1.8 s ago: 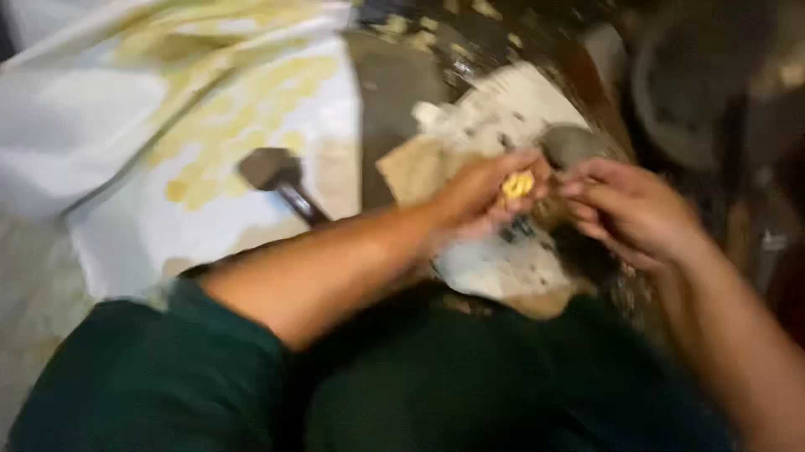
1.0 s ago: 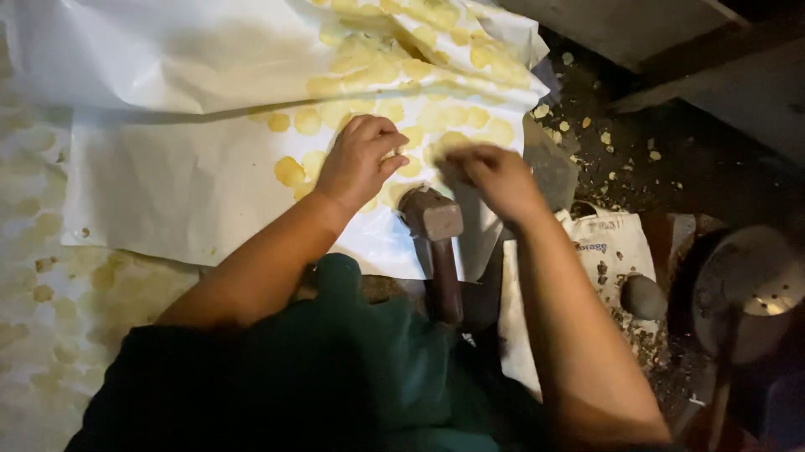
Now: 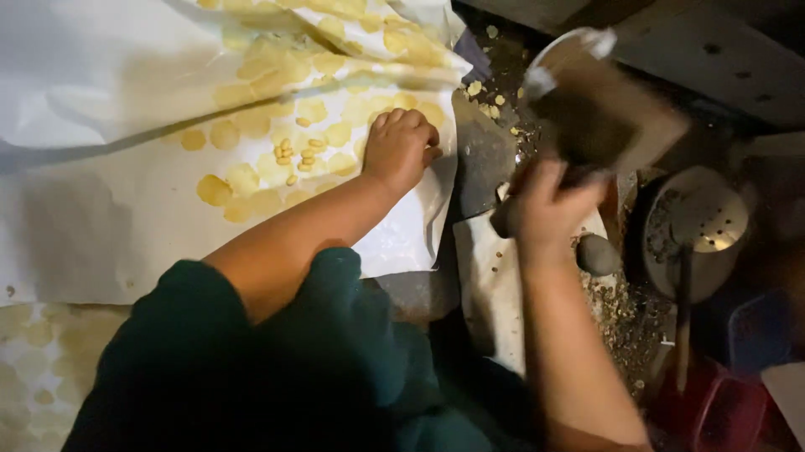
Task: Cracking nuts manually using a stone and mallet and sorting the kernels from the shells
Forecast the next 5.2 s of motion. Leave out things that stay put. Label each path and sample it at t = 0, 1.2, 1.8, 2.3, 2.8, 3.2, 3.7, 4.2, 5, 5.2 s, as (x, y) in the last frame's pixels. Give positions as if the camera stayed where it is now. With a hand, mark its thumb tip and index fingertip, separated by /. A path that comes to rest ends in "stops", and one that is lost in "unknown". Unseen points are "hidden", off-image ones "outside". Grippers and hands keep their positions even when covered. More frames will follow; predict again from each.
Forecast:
square-headed mallet with dark handle: (581, 132) (444, 166) (458, 138) (587, 161) (475, 176) (472, 182) (438, 191) (442, 205) stops
left hand: (438, 153)/(432, 144) (330, 159)/(319, 128) (304, 152)/(297, 145) (433, 172)/(431, 171) (291, 127)/(290, 142) (381, 181)/(392, 166) (363, 171)/(375, 146) (177, 440)/(263, 317) (248, 300)/(243, 274) (269, 275)/(267, 248)
right hand: (503, 149)/(517, 166) (428, 180)/(454, 179) (431, 156)/(458, 154) (567, 182)/(573, 183) (459, 181)/(466, 180) (451, 191)/(473, 193) (428, 207)/(457, 199) (615, 406)/(607, 363) outside outside

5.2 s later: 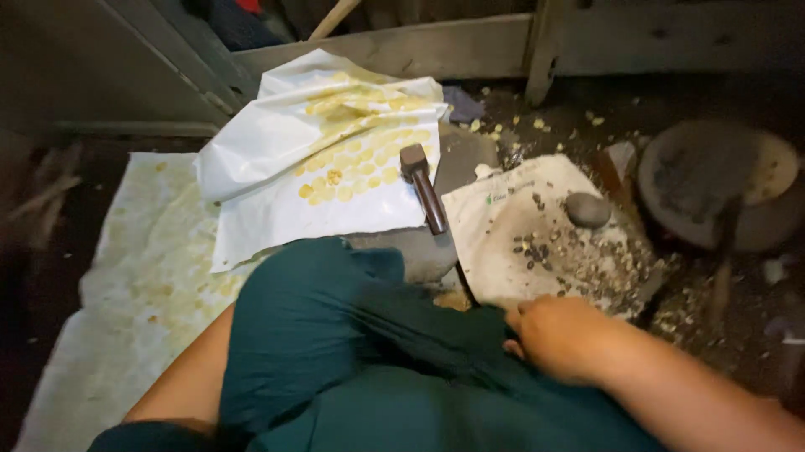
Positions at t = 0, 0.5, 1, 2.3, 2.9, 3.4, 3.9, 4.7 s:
square-headed mallet with dark handle: (420, 178) (420, 178) (421, 127) (408, 165) (414, 137) (395, 165) (379, 139) (367, 155)
left hand: (322, 223)/(322, 209) (337, 182)/(319, 161) (338, 168)/(332, 165) (332, 153)/(331, 145) (383, 185)/(380, 182) (333, 164)/(333, 164) (362, 188)/(363, 171) (321, 170)/(316, 165)
right hand: (507, 347)/(521, 332) (423, 201)/(452, 180) (414, 142)/(431, 131) (406, 175)/(421, 175) (411, 155)/(422, 152) (392, 182)/(409, 175) (382, 159)/(390, 160) (367, 169)/(379, 159)

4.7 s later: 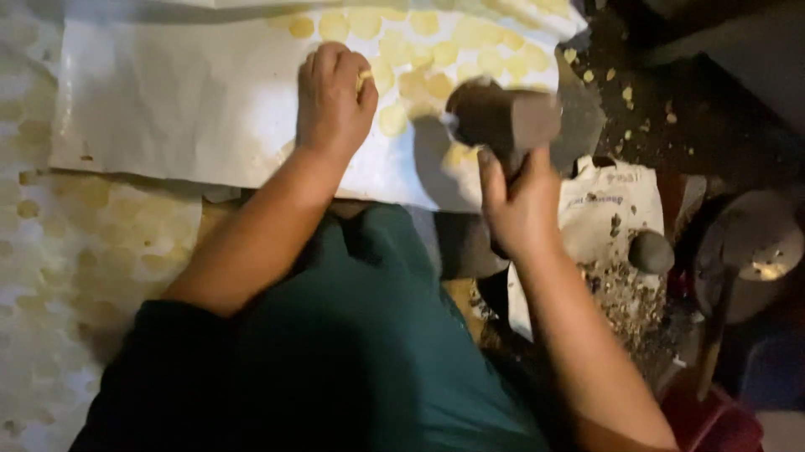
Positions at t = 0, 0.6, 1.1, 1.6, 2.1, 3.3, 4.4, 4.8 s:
square-headed mallet with dark handle: (506, 136) (601, 162) (476, 138) (565, 150) (445, 140) (389, 155) (396, 143) (439, 138)
white plastic sheet with yellow discs: (289, 44) (289, 44) (289, 44) (289, 44) (289, 44) (320, 34) (308, 43) (311, 32)
left hand: (364, 82)/(362, 72) (418, 152)/(414, 147) (364, 81)/(370, 77) (394, 165)/(397, 130) (339, 96)/(344, 79) (195, 26)/(201, 6) (186, 50)/(175, 23) outside
right hand: (487, 156)/(509, 141) (451, 172)/(469, 171) (456, 164)/(484, 163) (464, 158)/(469, 168) (429, 169)/(457, 168) (381, 178)/(412, 151) (387, 163)/(405, 156) (427, 162)/(452, 161)

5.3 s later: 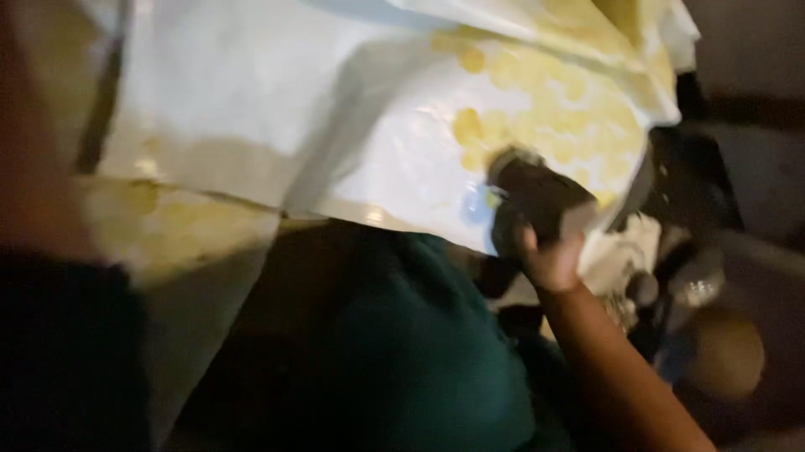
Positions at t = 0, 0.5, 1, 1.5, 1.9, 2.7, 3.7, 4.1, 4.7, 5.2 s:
square-headed mallet with dark handle: (538, 211) (509, 201) (565, 271) (713, 280) (652, 233) (601, 231) stops
long-handled perforated metal skimmer: (673, 311) (673, 311) (673, 311) (673, 311) (673, 311) (673, 311) (673, 311) (707, 327) (707, 336) (688, 337)
white plastic sheet with yellow discs: (390, 69) (570, 112) stops
left hand: (171, 47)/(141, 20) (239, 68)/(260, 39) (550, 234)/(543, 227) (579, 221)/(580, 214) (575, 152)/(588, 126) (563, 298)/(555, 294) (571, 306)/(554, 290) (590, 364)/(589, 358) (612, 348)/(643, 319) (596, 350)/(632, 322)
right hand: (529, 221)/(535, 207) (500, 223)/(525, 220) (545, 273)/(550, 277) (678, 279)/(674, 280) (640, 247)/(644, 242) (597, 292)/(602, 270) (687, 390)/(693, 381) (675, 376)/(685, 361) (670, 396)/(683, 381) (687, 386)/(680, 370)

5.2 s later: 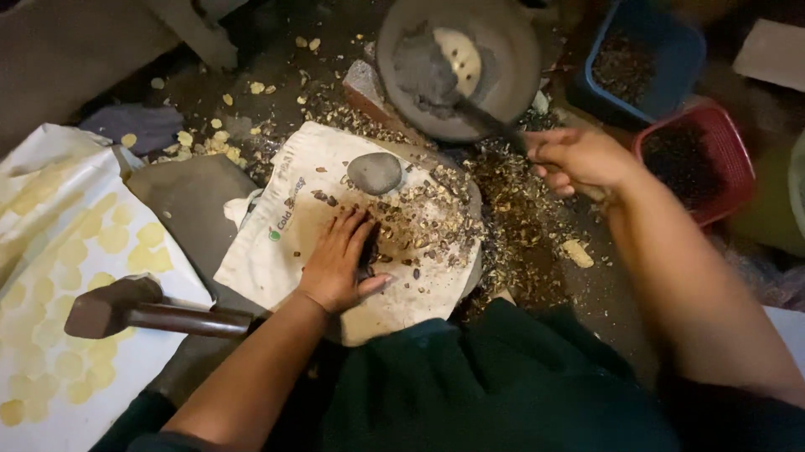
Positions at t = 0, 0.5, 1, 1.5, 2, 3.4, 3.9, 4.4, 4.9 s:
round grey stone: (375, 172) (375, 172) (375, 172) (375, 172) (381, 172) (403, 225) (388, 225) (367, 234) (383, 231)
long-handled perforated metal skimmer: (478, 108) (522, 65) (494, 105) (471, 113) stops
handful of dark unshelled nuts: (369, 251) (369, 250) (368, 246) (370, 254) (364, 245) (382, 235) (362, 232) hidden hidden
left hand: (392, 282)/(374, 221) (382, 264)/(373, 227) (376, 256)/(365, 228) (371, 259)/(373, 231) (362, 245)/(360, 241) (379, 246)/(370, 232) (355, 241)/(352, 232) (348, 246)/(343, 229) (367, 239)/(365, 228)
right hand: (536, 153)/(522, 141) (549, 144)/(548, 115) (532, 165)/(532, 135) (413, 206)/(408, 183) (380, 195)/(386, 163) (401, 243)/(397, 209) (386, 243)/(385, 210) (375, 253)/(358, 222) (388, 252)/(377, 217)

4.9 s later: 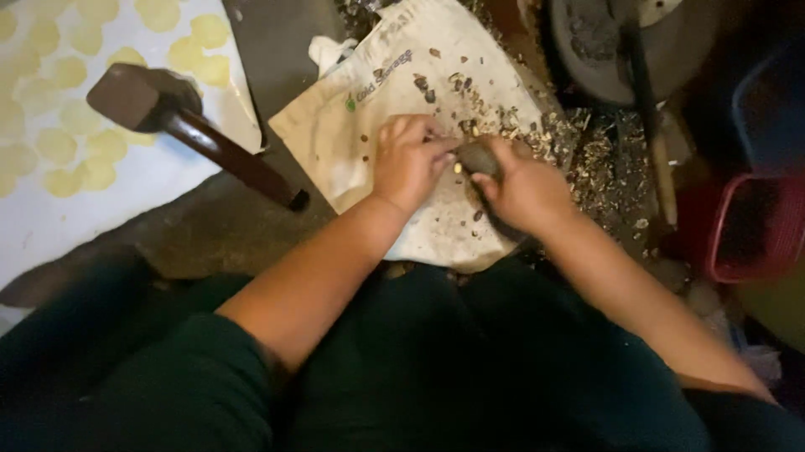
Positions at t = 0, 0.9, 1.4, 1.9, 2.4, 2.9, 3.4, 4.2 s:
round grey stone: (478, 158) (490, 149) (506, 152) (491, 148) (496, 149) (480, 135) (478, 131) (466, 150)
handful of dark unshelled nuts: hidden hidden (453, 135) (452, 140) (451, 144) (427, 139) hidden hidden
left hand: (451, 159)/(455, 146) (447, 154)/(443, 147) (461, 158)/(465, 154) (452, 144)/(460, 139) (455, 160)/(449, 133) (429, 147)/(428, 132) (421, 158)/(422, 140) (444, 145)/(441, 135)
right hand: (479, 183)/(483, 140) (478, 166)/(492, 131) (497, 171)/(511, 135) (493, 170)/(490, 125) (491, 170)/(500, 127) (476, 158)/(484, 118) (472, 151)/(486, 103) (466, 176)/(475, 139)

